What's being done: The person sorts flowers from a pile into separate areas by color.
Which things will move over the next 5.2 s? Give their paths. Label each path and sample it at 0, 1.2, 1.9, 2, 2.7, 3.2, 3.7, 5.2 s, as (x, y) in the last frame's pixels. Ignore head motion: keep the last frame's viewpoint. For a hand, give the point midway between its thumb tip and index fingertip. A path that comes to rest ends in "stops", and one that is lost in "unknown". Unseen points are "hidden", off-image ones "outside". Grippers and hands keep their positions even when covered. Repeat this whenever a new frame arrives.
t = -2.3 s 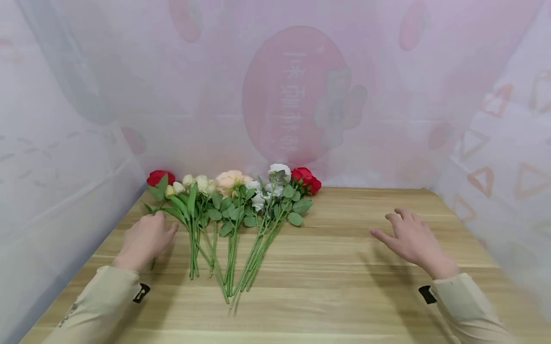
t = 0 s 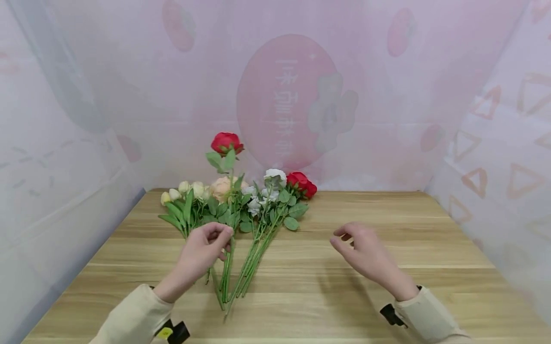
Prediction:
red rose: (231, 185) (296, 202) (368, 192) (380, 194) (424, 211) (421, 215) (414, 217) (395, 215)
left hand: (227, 232) (296, 261) (270, 244) (264, 244) (240, 247) (242, 254) (242, 250) (249, 249)
right hand: (323, 237) (292, 241) (368, 227) (381, 227) (431, 243) (436, 246) (422, 238) (320, 233)

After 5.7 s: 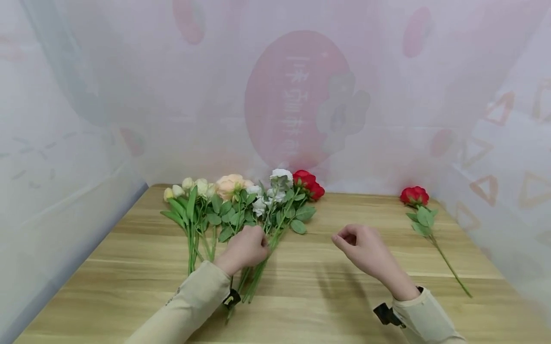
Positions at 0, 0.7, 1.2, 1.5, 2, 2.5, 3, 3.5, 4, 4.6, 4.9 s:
red rose: (291, 201) (309, 188) (319, 193) (319, 196) (315, 197) (337, 191) (405, 189) (418, 200) (416, 212) (412, 216) (407, 215)
left hand: (253, 248) (295, 244) (312, 258) (314, 265) (316, 270) (303, 267) (269, 255) (264, 258) (262, 261) (254, 248) (262, 237)
right hand: (326, 239) (316, 237) (309, 238) (308, 243) (306, 248) (331, 238) (396, 227) (422, 236) (426, 243) (426, 240) (395, 229)

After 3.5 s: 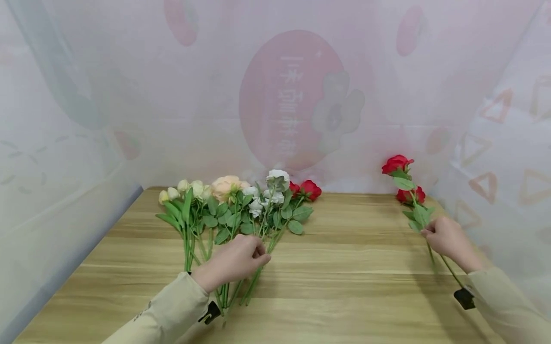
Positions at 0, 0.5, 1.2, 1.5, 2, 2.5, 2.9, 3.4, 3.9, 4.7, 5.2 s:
red rose: (414, 199) (413, 211) (409, 215) (401, 213) stops
red rose: (283, 208) (283, 208) (283, 208) (283, 208) (283, 208) (284, 209) (286, 211) (298, 203) (304, 194) (305, 185) (304, 181)
left hand: (261, 260) (259, 263) (251, 249) (258, 239) (261, 239) (259, 251) (269, 247) (290, 236) (303, 227) (307, 228) (310, 228)
right hand: (419, 235) (423, 241) (424, 238) (392, 228) (339, 231) (324, 237) (318, 242) (315, 240) (307, 241) (303, 248) (306, 248)

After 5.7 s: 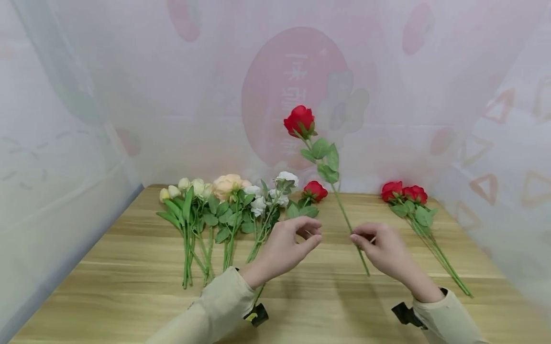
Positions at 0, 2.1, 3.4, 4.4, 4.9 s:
red rose: (332, 183) hidden (418, 214) stops
red rose: (301, 211) (301, 211) (301, 211) (294, 223) (303, 222)
left hand: (315, 230) (267, 248) (269, 250) (272, 254) (284, 255)

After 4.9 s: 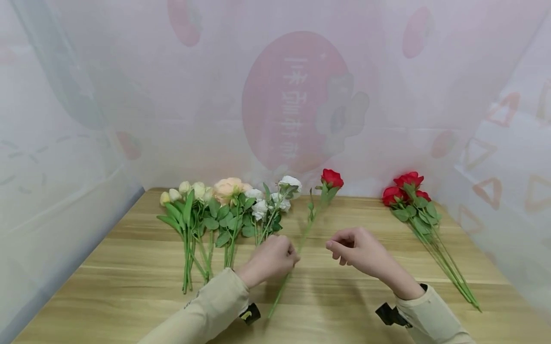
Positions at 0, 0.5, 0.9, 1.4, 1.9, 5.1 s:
red rose: (308, 227) (317, 210) (322, 208) (327, 213) (329, 217) hidden
left hand: (285, 260) (307, 249) (313, 248) (317, 254) (320, 259) (260, 271)

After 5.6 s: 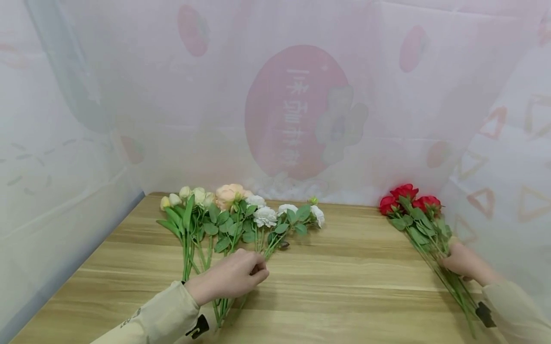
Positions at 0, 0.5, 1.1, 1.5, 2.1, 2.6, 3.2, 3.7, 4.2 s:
white rose with bud: (286, 232) (286, 232) (286, 232) (286, 232) (285, 232) (287, 232) (301, 213) (305, 214) (329, 231)
left hand: (260, 275) (249, 267) (245, 265) (245, 263) (254, 266) (263, 259) (294, 248) (303, 252) (315, 277)
right hand: (435, 257) (438, 260) (440, 258) (431, 248) (356, 243) (326, 248) (315, 256) (311, 252) (315, 261)

